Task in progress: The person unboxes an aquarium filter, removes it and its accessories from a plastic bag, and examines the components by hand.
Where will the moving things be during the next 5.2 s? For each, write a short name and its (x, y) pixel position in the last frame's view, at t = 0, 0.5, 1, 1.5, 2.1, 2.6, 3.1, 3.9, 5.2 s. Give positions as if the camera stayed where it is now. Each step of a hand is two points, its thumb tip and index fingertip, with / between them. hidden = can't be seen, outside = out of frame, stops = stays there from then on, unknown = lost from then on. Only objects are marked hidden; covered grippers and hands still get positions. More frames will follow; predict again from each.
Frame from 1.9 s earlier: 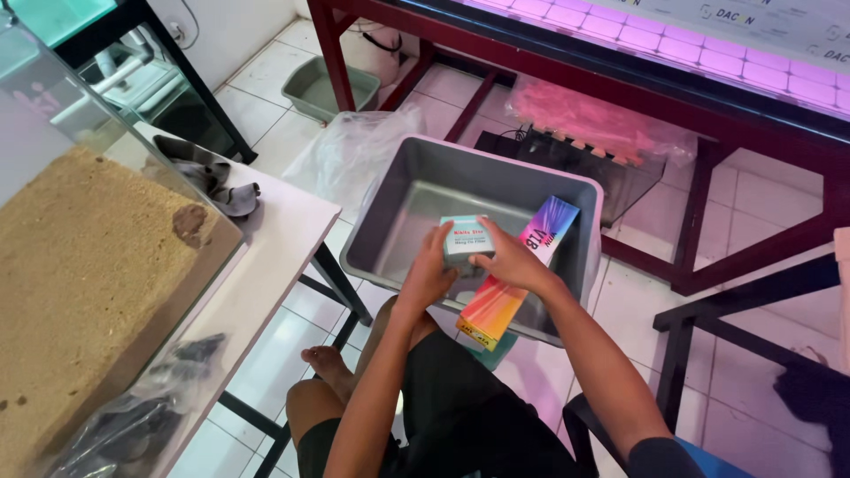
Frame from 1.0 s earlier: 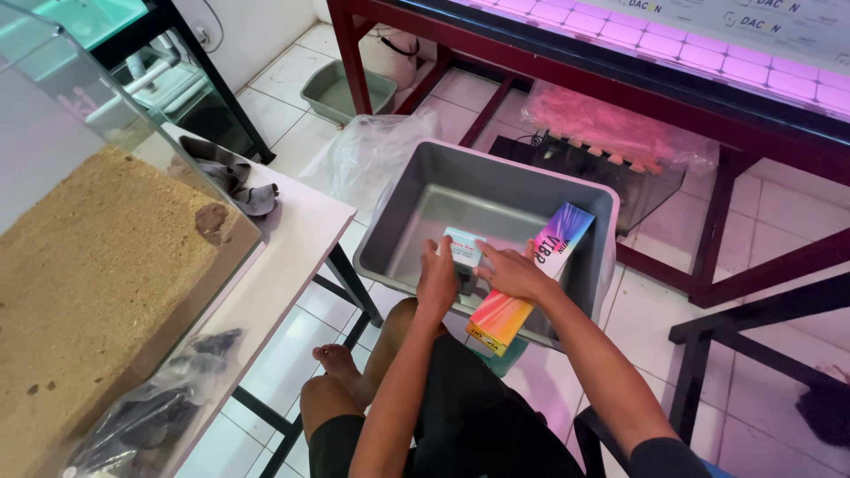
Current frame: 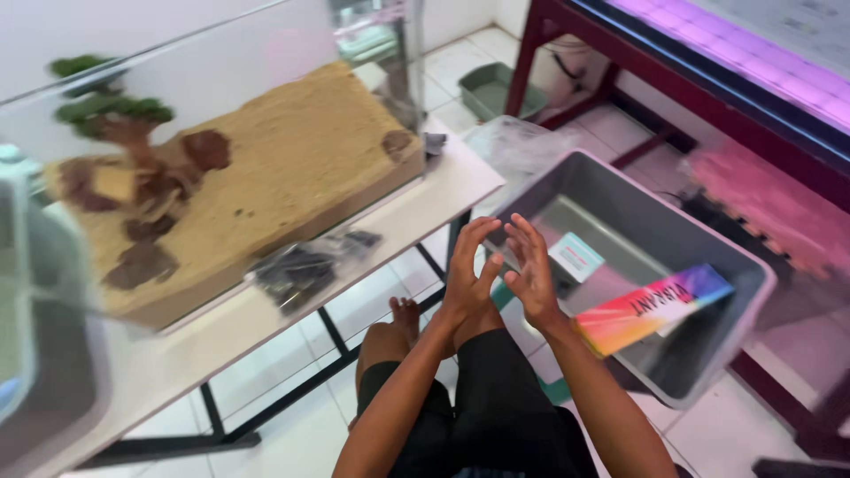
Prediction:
small clear zip bag: (356, 243) (356, 243) (356, 243) (324, 265) (327, 269) (355, 253) (375, 243) (346, 251) (355, 277)
large clear plastic bag: (297, 272) (297, 272) (297, 272) (263, 294) (246, 300) stops
black aquarium filter with cord: (292, 275) (292, 275) (292, 275) (254, 297) (234, 305) stops
left hand: (500, 255)/(499, 222) (373, 266)/(365, 248) (309, 289)/(289, 267) (273, 309)/(253, 291) (263, 320)/(243, 301) (332, 270)/(316, 248) (360, 249)/(337, 227) (330, 253)/(323, 243) (347, 254)/(339, 252)
right hand: (505, 278)/(523, 219) (389, 262)/(391, 224) (341, 280)/(327, 246) (313, 298)/(297, 272) (323, 298)/(298, 256) (341, 276)/(337, 229) (356, 252)/(360, 214) (352, 277)/(358, 242) (358, 256)/(363, 257)

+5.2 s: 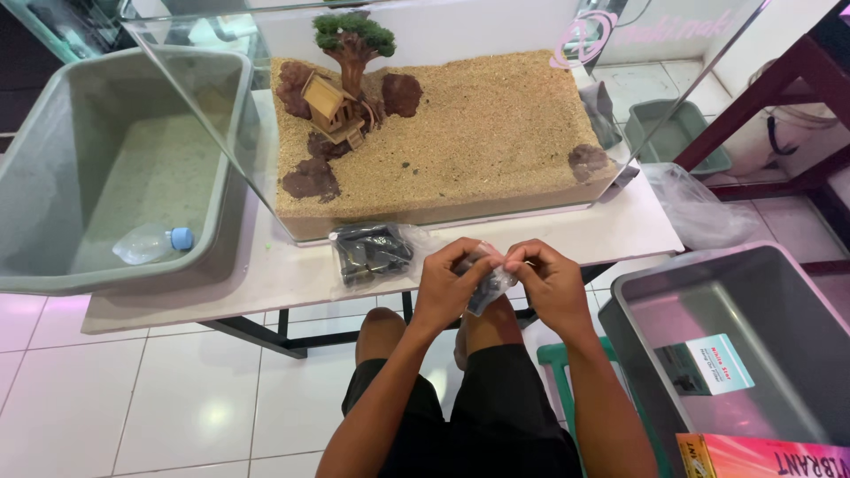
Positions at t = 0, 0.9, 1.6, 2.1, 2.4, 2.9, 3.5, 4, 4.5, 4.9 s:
small clear zip bag: (487, 276) (494, 256) (494, 265) (491, 259) (491, 261) (503, 260) (488, 272) (475, 276) (454, 267) (457, 268)
left hand: (505, 257)/(496, 251) (492, 248)/(490, 241) (495, 257)/(499, 250) (495, 255)/(499, 253) (473, 239)/(477, 237) (491, 260)/(484, 231) (483, 275)/(468, 248) (468, 275)/(456, 256) (441, 268)/(431, 261) (445, 271)/(435, 263)
right hand: (509, 261)/(512, 265) (503, 266)/(509, 251) (500, 263)/(500, 266) (505, 263)/(504, 273) (512, 267)/(512, 272) (534, 259)/(510, 259) (510, 271)/(510, 266) (495, 264)/(499, 255) (512, 242)/(517, 238) (513, 249)/(512, 237)

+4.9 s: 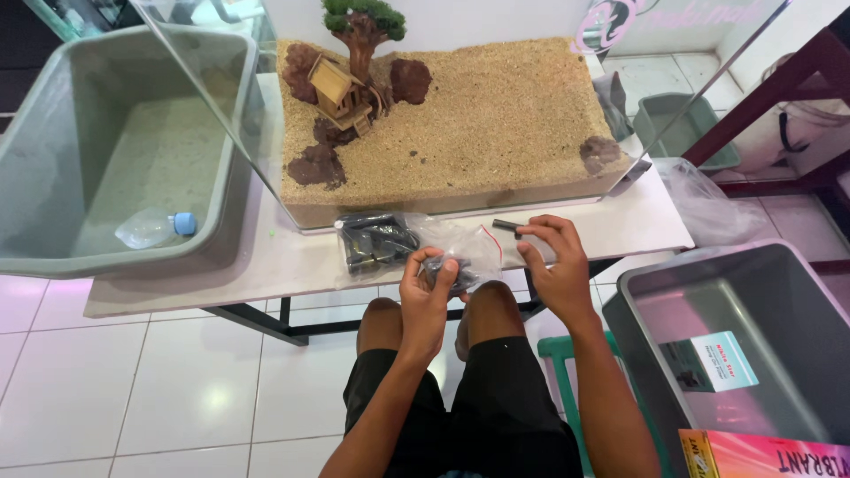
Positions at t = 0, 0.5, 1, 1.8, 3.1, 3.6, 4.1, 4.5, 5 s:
small clear zip bag: (464, 259) (478, 272) (456, 257) (467, 256) (476, 254) (497, 248) (500, 256) (496, 256) (485, 248)
left hand: (451, 262)/(440, 253) (477, 267)/(467, 250) (439, 255)/(436, 240) (448, 264)/(437, 235) (451, 256)/(444, 239) (474, 267)/(456, 236) (478, 269)/(459, 238) (473, 268)/(456, 235) (463, 263)/(441, 231)
right hand: (520, 240)/(520, 228) (492, 277)/(492, 266) (534, 241)/(541, 233) (519, 248)/(518, 242) (554, 235)/(565, 233) (549, 231)/(547, 221) (513, 269)/(509, 260) (508, 272)/(508, 262) (562, 234)/(567, 230)

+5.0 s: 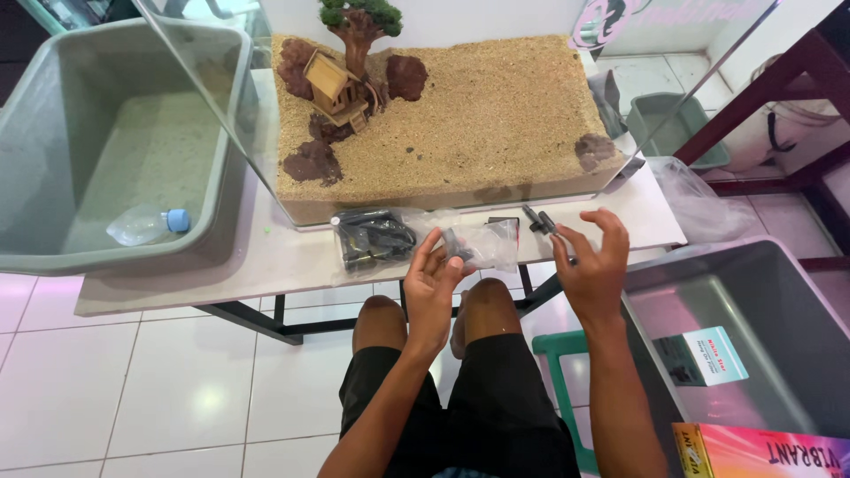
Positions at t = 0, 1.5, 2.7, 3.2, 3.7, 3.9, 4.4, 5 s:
small clear zip bag: (481, 246) (500, 261) (443, 245) (460, 252) (476, 278) (471, 277) (556, 273) (724, 344)
left hand: (459, 261)/(436, 230) (483, 277)/(473, 265) (413, 265)/(409, 237) (428, 262)/(430, 245) (453, 275)/(467, 245) (472, 270)/(469, 245) (556, 282)/(549, 246) (700, 335)/(703, 319)
right hand: (556, 232)/(562, 228) (495, 265)/(490, 253) (487, 242)/(485, 243) (482, 279)/(508, 215) (484, 273)/(475, 264) (485, 284)/(474, 251) (562, 273)/(565, 259) (740, 361)/(760, 349)

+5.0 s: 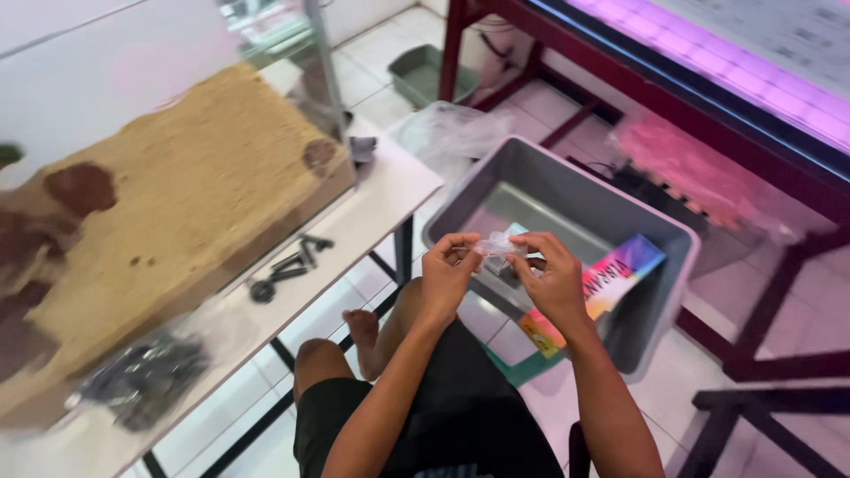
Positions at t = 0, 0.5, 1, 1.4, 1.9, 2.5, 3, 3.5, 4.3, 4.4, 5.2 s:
large clear plastic bag: (159, 372) (159, 372) (159, 372) (159, 372) (159, 372) (159, 372) (159, 372) (166, 375) (145, 398) (128, 404) (150, 407)
black aquarium filter with cord: (146, 378) (146, 378) (146, 378) (146, 378) (146, 378) (146, 378) (146, 378) (149, 382) (132, 410) (115, 413) (147, 414)
left hand: (481, 251)/(476, 237) (502, 251)/(503, 233) (482, 250)/(483, 233) (485, 252)/(479, 224) (368, 279)/(351, 247) (241, 343)/(218, 326) (213, 361)/(193, 350) (134, 398)/(60, 407) (125, 426)/(15, 430) (107, 427)/(28, 426) (68, 435)/(105, 405)
right hand: (509, 254)/(512, 238) (527, 274)/(531, 238) (513, 267)/(510, 248) (480, 271)/(510, 214) (369, 304)/(385, 230) (262, 346)/(240, 299) (249, 337)/(223, 314) (240, 334)/(227, 329) (185, 396)/(162, 356) (155, 417)/(130, 365) (188, 416)/(194, 423)

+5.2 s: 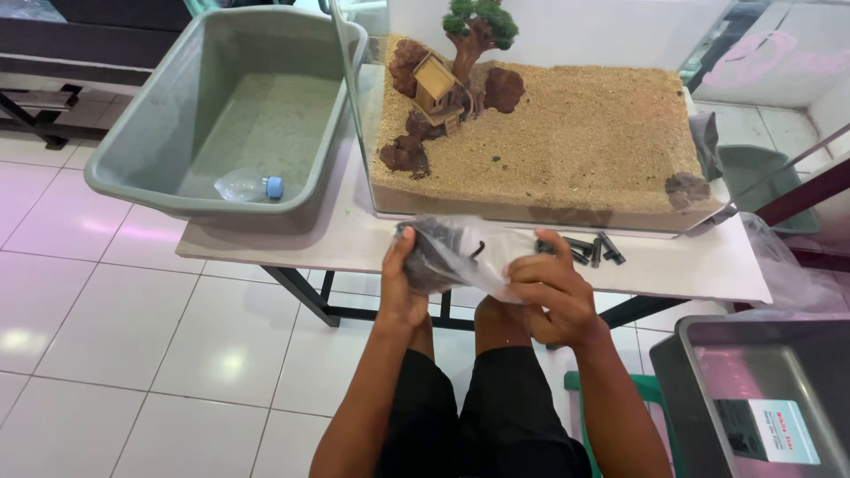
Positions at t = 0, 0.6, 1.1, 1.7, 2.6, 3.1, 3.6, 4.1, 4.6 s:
large clear plastic bag: (465, 256) (476, 269) (486, 250) (490, 256) (421, 209) (398, 218) (370, 248) (407, 337) (420, 333)
black aquarium filter with cord: (437, 255) (449, 262) (474, 240) (479, 248) (494, 276) (527, 270) (482, 251) (473, 246) (475, 242)
left hand: (409, 227)/(424, 228) (426, 251)/(420, 216) (418, 232)/(418, 226) (417, 217)/(418, 217) (326, 164)/(324, 170) (302, 213)/(296, 217) (280, 232)/(280, 222) (418, 245)/(439, 229) (427, 238)/(443, 228)
right hand: (507, 289)/(498, 295) (482, 295)/(486, 230) (460, 291)/(473, 234) (471, 287)/(489, 240) (513, 305)/(527, 261) (546, 296)/(555, 259) (491, 271)/(505, 231) (486, 263)/(499, 228) (490, 249)/(500, 221)

